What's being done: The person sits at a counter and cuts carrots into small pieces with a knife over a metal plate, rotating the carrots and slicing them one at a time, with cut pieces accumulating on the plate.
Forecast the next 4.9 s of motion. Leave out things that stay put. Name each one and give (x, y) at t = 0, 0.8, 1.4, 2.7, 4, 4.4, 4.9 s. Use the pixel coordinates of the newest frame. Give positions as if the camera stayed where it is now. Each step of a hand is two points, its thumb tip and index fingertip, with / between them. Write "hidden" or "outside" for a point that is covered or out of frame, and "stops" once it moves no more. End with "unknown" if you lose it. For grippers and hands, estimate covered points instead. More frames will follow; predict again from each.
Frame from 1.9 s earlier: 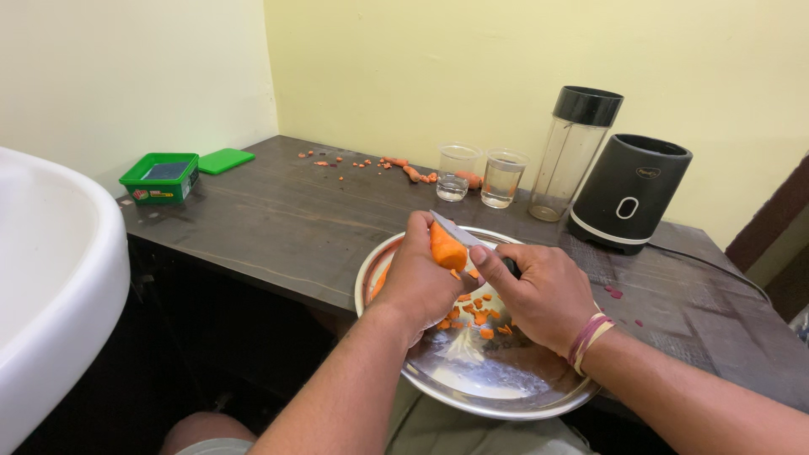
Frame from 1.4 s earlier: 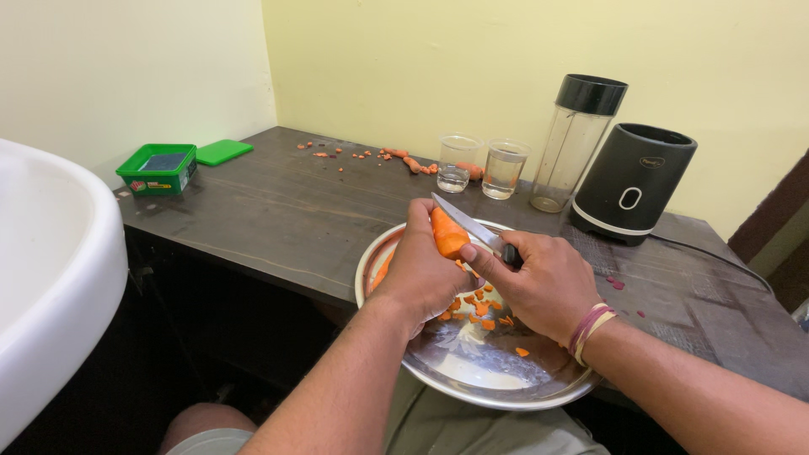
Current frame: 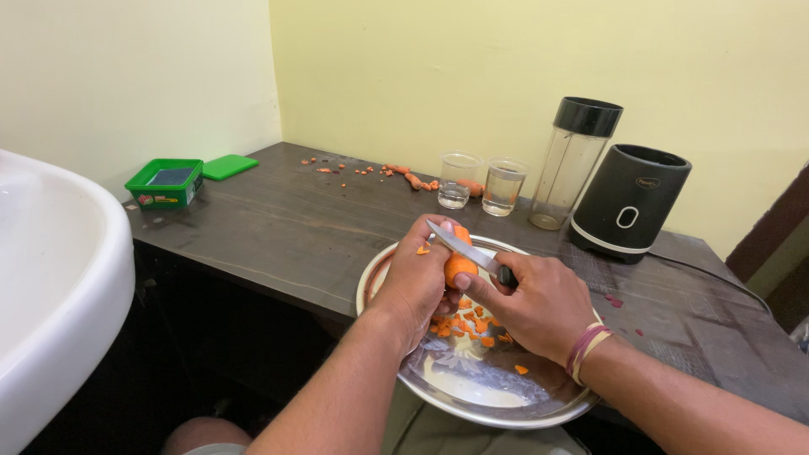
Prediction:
black-handled knife: (480, 258) (482, 257) (483, 256) (483, 255) (484, 254) (487, 244) (490, 241)
left hand: (449, 225)/(460, 234) (456, 223)/(472, 227) (457, 238)/(473, 228) (463, 233)/(468, 231) (463, 236)/(470, 232) (458, 229)/(461, 226) (448, 222)/(455, 226)
right hand: (457, 282)/(509, 299) (460, 281)/(503, 296) (460, 284)/(502, 293) (460, 285)/(497, 291) (461, 282)/(503, 294) (461, 276)/(505, 285) (459, 277)/(511, 283)

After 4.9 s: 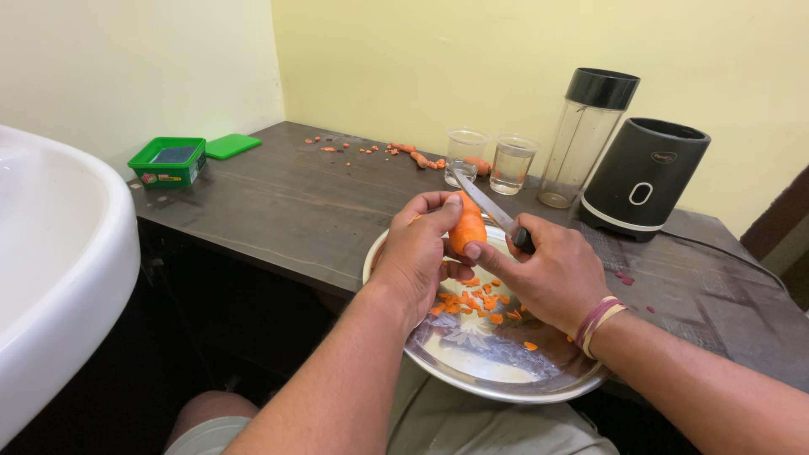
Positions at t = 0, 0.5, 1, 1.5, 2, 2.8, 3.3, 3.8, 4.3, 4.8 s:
black-handled knife: (498, 216) (489, 221) (491, 223) (486, 230) (484, 235) (491, 206) (495, 221) (489, 226) (488, 228) (481, 238)
left hand: (455, 196)/(462, 201) (465, 202)/(465, 200) (476, 194)/(466, 208) (479, 195)/(466, 219) (481, 200)/(472, 218) (440, 202)/(453, 205) (438, 200)/(454, 202) (447, 204)/(463, 203) (456, 207)/(463, 207) (457, 194)/(466, 208)
right hand: (466, 253)/(519, 259) (468, 251)/(513, 263) (470, 249)/(513, 266) (466, 254)/(505, 266) (466, 254)/(499, 267) (518, 206)/(525, 262) (470, 248)/(518, 270) (468, 253)/(505, 264) (468, 253)/(506, 271) (467, 253)/(497, 275)

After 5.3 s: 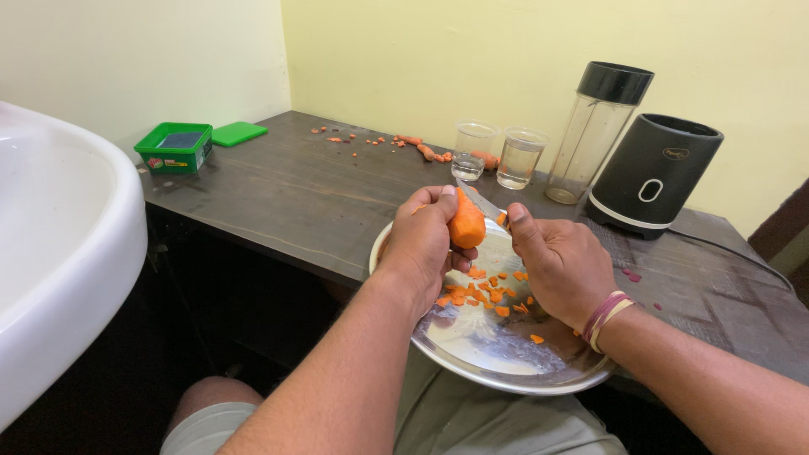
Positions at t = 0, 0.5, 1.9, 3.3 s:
left hand: (451, 187)/(465, 198) (465, 191)/(467, 197) (453, 189)/(465, 201) (451, 207)/(467, 202)
right hand: (516, 209)/(526, 262) (480, 243)/(518, 265) (498, 224)/(501, 241) (474, 249)/(526, 268)

